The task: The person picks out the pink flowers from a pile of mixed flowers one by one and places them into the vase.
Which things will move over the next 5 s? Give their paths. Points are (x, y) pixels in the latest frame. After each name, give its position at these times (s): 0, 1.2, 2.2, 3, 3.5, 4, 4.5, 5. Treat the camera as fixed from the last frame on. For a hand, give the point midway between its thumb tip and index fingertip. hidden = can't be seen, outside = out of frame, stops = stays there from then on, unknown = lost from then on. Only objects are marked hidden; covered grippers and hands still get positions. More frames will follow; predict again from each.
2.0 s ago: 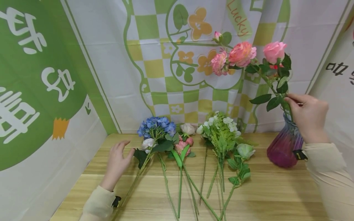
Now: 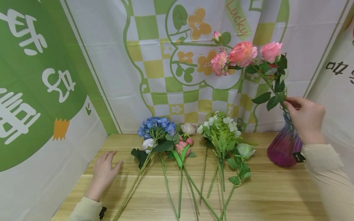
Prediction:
left hand: (116, 155) (133, 145) (164, 142) (183, 151) (180, 156) (175, 160) stops
right hand: (278, 100) (286, 101) (253, 117) (234, 124) stops

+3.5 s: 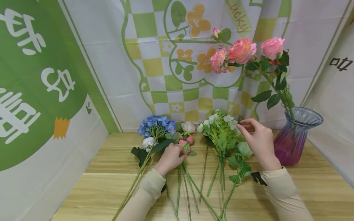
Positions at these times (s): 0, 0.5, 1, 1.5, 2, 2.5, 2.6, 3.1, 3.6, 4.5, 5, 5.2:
pink tulip: (181, 162) (179, 162) (178, 161) (179, 162) (180, 160) (183, 158) (184, 156) (186, 151) (185, 144) (186, 132) (192, 130) (195, 128)
left hand: (180, 155) (175, 159) (175, 158) (176, 158) (174, 155) (177, 153) (179, 152) (181, 145) (181, 139) (179, 127) (184, 125) (187, 124)
right hand: (233, 124) (234, 123) (233, 124) (235, 124) (236, 123) (237, 124) (237, 124) (233, 124) (232, 122) (224, 119) (216, 120) (211, 122)

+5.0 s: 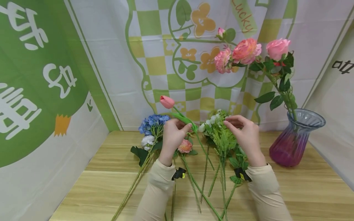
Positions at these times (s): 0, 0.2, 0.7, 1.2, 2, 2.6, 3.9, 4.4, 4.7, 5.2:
pink tulip: (195, 130) (198, 128) (203, 128) (205, 128) (207, 129) (208, 130) (251, 111) (265, 103) (277, 97) (292, 88)
left hand: (186, 124) (189, 124) (195, 125) (196, 126) (198, 128) (198, 127) (174, 133) (167, 137) (164, 140) (160, 142)
right hand: (219, 120) (214, 122) (202, 129) (201, 129) (202, 133) (204, 131) (245, 111) (259, 103) (270, 97) (286, 88)

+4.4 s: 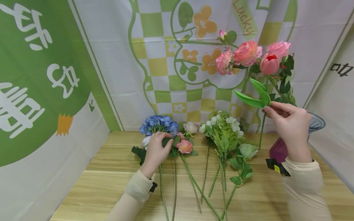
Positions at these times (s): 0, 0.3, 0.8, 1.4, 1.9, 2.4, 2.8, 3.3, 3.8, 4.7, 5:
pink tulip: (266, 104) (277, 99) (293, 90) (309, 78) (323, 70) (327, 71) (324, 77) (320, 86) (318, 93) (311, 101) (309, 103)
left hand: (168, 138) (165, 140) (161, 143) (153, 145) (149, 145) (145, 147) (142, 147) (140, 149) stops
right hand: (259, 104) (270, 99) (286, 90) (302, 79) (314, 69) (318, 69) (317, 75) (313, 85) (312, 92) (307, 101) (304, 102)

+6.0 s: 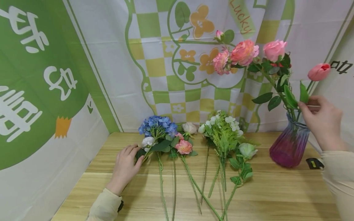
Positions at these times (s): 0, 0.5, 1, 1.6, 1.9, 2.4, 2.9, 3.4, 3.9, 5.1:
pink tulip: (301, 106) (302, 108) (300, 112) (303, 114) (301, 114) (299, 115) stops
right hand: (297, 101) (298, 103) (296, 108) (295, 114) (293, 115) (293, 109) (294, 109) (295, 110) (270, 117) (236, 128)

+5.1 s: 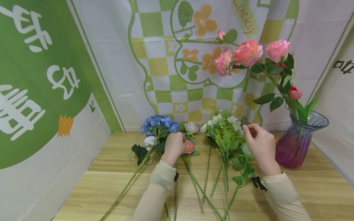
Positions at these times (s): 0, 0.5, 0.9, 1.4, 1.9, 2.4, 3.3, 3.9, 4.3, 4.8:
pink peony sprig: (189, 147) (189, 147) (189, 147) (187, 147) (187, 144) (187, 141) (187, 131) (184, 122) (185, 118) (187, 117)
left hand: (178, 142) (182, 147) (181, 151) (180, 153) (178, 150) (179, 150) (183, 143) (183, 134) (185, 129) (189, 125)
right hand: (238, 128) (241, 127) (241, 126) (242, 126) (242, 127) (241, 127) (237, 127) (229, 124) (225, 122) (220, 119)

